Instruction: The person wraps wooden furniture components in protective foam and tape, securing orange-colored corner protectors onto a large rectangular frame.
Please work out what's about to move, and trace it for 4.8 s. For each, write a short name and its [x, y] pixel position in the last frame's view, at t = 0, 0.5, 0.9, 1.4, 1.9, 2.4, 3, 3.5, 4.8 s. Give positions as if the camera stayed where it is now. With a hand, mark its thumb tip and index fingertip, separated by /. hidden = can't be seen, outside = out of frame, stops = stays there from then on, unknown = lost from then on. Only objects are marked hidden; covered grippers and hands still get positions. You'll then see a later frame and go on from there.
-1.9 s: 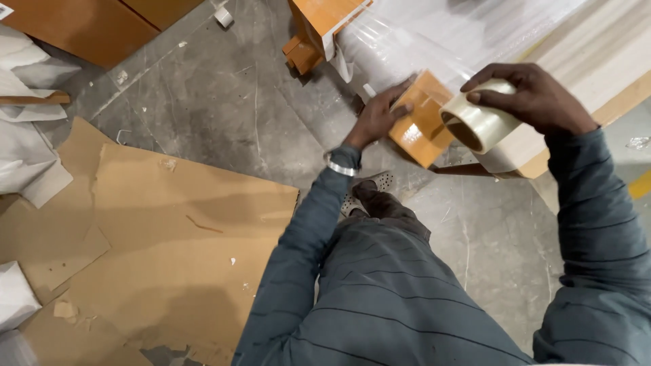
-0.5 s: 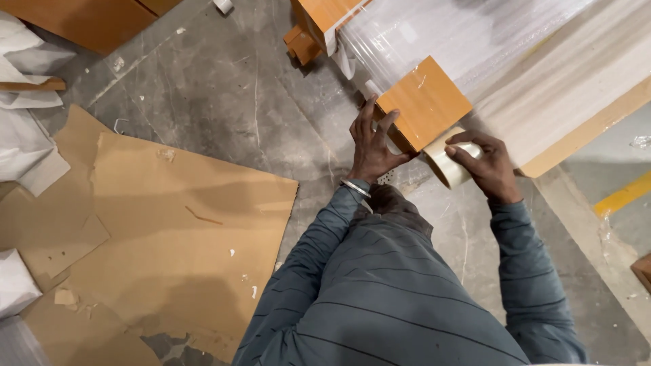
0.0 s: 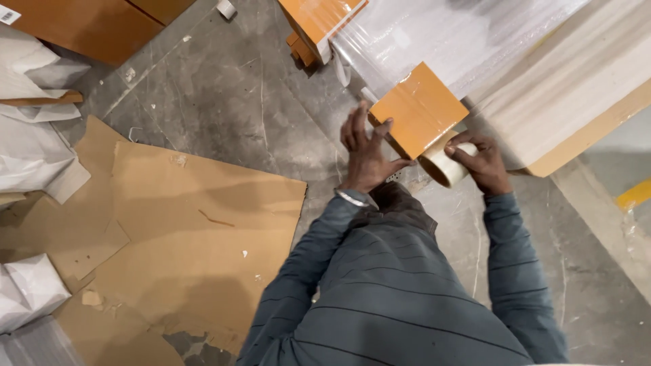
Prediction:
roll of clear tape: [448, 161] [457, 167] [456, 164] [467, 171] [465, 176] [463, 179] [458, 170] [422, 156] hidden
orange foam-lined corner protector: hidden outside outside [277, 85] [403, 144] [412, 146] [395, 147] hidden hidden
left hand: [417, 163]/[388, 116] [481, 139]/[500, 102] outside [278, 113]/[273, 105] [402, 151]/[395, 147] [404, 149]/[397, 141] [397, 153]/[375, 133] [382, 149]/[384, 137] [339, 101]/[336, 91]
right hand: [448, 152]/[450, 149] [456, 151]/[455, 145] [451, 158]/[453, 155] [467, 159]/[469, 157] [472, 160]/[475, 160] [472, 161]/[474, 160] [445, 201]/[493, 158] [409, 160]/[431, 139] [537, 79]/[556, 50]

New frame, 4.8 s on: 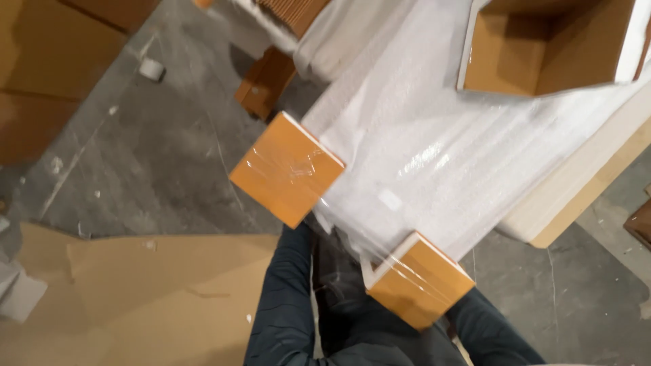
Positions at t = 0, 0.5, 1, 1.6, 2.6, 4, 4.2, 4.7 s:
roll of clear tape: hidden [295, 141] [297, 147] [316, 158] [330, 155] [257, 145] [309, 218] [504, 338]
orange foam-lined corner protector: [549, 46] [549, 46] [295, 36] [293, 137] [307, 155] [312, 184] [311, 165] [278, 148]
left hand: [332, 190]/[325, 177] [301, 145]/[298, 138] [284, 148]/[285, 147] [305, 164]/[309, 163] [316, 160]/[317, 154] [276, 156]/[310, 152] [274, 157]/[309, 151] [229, 206]/[233, 180]
right hand: [560, 178]/[578, 151] [511, 210]/[530, 183] [278, 41]/outside [313, 126]/[286, 120] [292, 163]/[309, 154] [229, 138]/[241, 137] [290, 210]/[297, 206] [498, 348]/[494, 327]

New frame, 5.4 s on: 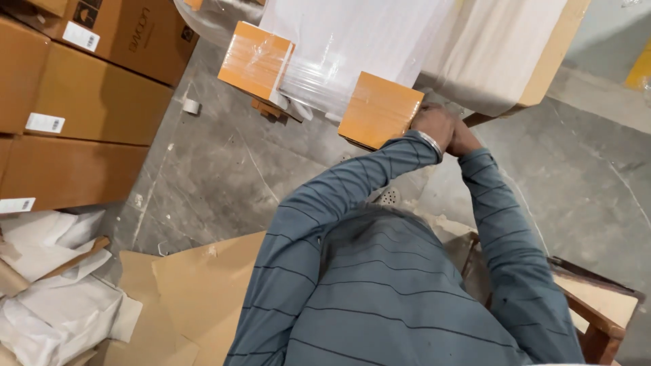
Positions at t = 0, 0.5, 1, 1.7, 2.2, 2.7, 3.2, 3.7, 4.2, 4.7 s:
roll of clear tape: [445, 136] [458, 140] [420, 113] [434, 191] [471, 125] [396, 72] outside outside outside outside
left hand: [442, 130]/[436, 117] [432, 120]/[430, 118] [414, 199]/[410, 187] [280, 39]/[249, 11] [235, 37]/[246, 37] [277, 94]/[283, 89] [248, 117]/[259, 126] [213, 66]/[216, 69] outside outside
right hand: [425, 134]/[424, 116] [444, 146]/[443, 140] [431, 105]/[431, 103] [442, 176]/[442, 174] [479, 121]/[491, 121] [386, 90]/[400, 85] outside outside outside outside

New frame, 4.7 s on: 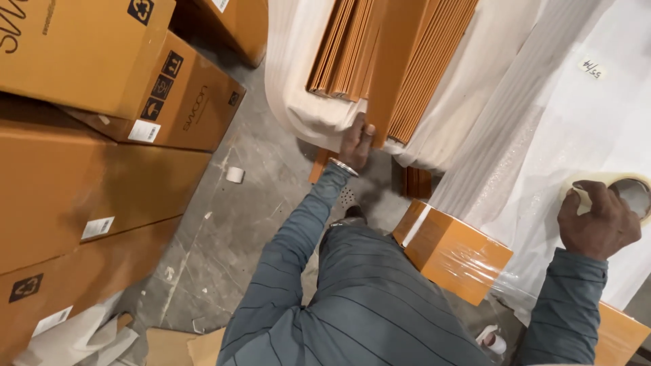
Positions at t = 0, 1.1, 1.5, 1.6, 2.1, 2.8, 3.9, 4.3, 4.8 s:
roll of clear tape: [613, 198] [629, 197] [616, 202] [615, 196] [602, 195] [608, 196] [609, 195] [613, 198] [617, 198]
orange cardboard edge strip: [395, 63] outside [640, 85] [604, 81] stops
orange cardboard edge strip: hidden [387, 40] [387, 40] [387, 40] [374, 42] [397, 53] [395, 97] [506, 91] [598, 64]
left hand: [370, 125]/[371, 123] [563, 119]/[588, 112] [579, 139]/[601, 106] [524, 113]/[536, 91] [380, 78]/[368, 59] [364, 73]/[372, 79] [364, 142]/[365, 143] [442, 122]/[429, 131] [560, 97]/[571, 54]
right hand: [581, 208]/[580, 201] [582, 191]/[586, 191] [575, 196]/[577, 195] [575, 199]/[575, 196] [574, 203]/[574, 201] [573, 203]/[572, 201] [572, 207]/[572, 204] [572, 198]/[572, 198] [572, 192]/[575, 189]

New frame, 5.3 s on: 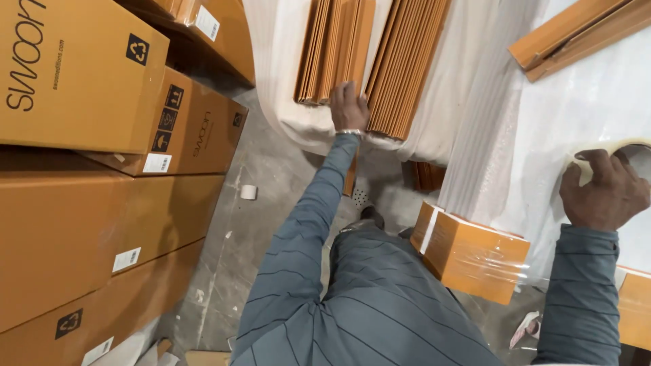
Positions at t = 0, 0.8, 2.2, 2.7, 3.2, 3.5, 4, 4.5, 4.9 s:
roll of clear tape: [615, 168] [624, 167] [631, 168] [635, 169] outside outside [632, 263] [540, 294] [500, 324]
orange cardboard edge strip: [344, 46] [343, 37] [372, 93] [410, 86] outside outside [639, 82] stops
left hand: [364, 92]/[356, 82] [349, 82]/[347, 74] [376, 130]/[354, 106] [398, 147]/[387, 118] [580, 145]/[592, 103] [602, 127]/[614, 85] [565, 212]/[564, 206] [538, 307]/[558, 284] [511, 332]/[524, 310]
right hand: [586, 180]/[586, 176] [585, 179]/[585, 176] [590, 176]/[590, 172] [587, 172]/[590, 169] [632, 217]/outside [632, 266]/outside [635, 276]/[626, 265] [574, 307]/[557, 293] [561, 345]/[558, 295]

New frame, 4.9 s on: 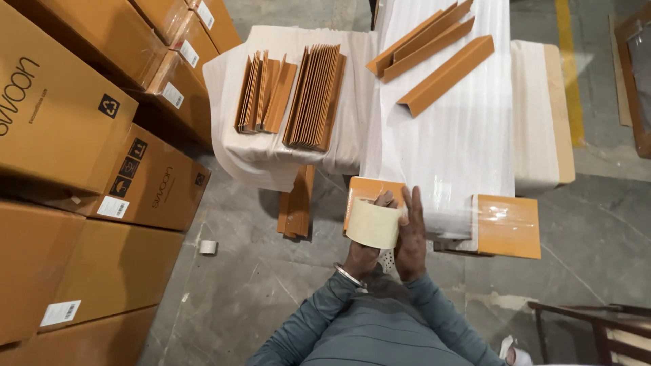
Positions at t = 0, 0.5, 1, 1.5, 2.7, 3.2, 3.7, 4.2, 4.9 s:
roll of clear tape: [373, 225] [347, 261] [332, 256] [349, 261] [365, 265] stops
left hand: [386, 233]/[388, 209] [391, 224]/[391, 203] [384, 199]/[366, 171] [385, 191]/[368, 172] [389, 193]/[371, 177] stops
right hand: [406, 215]/[407, 191] [367, 267]/[372, 225] [458, 215]/[469, 196] [485, 195]/[490, 187] [495, 196]/[497, 193] stops

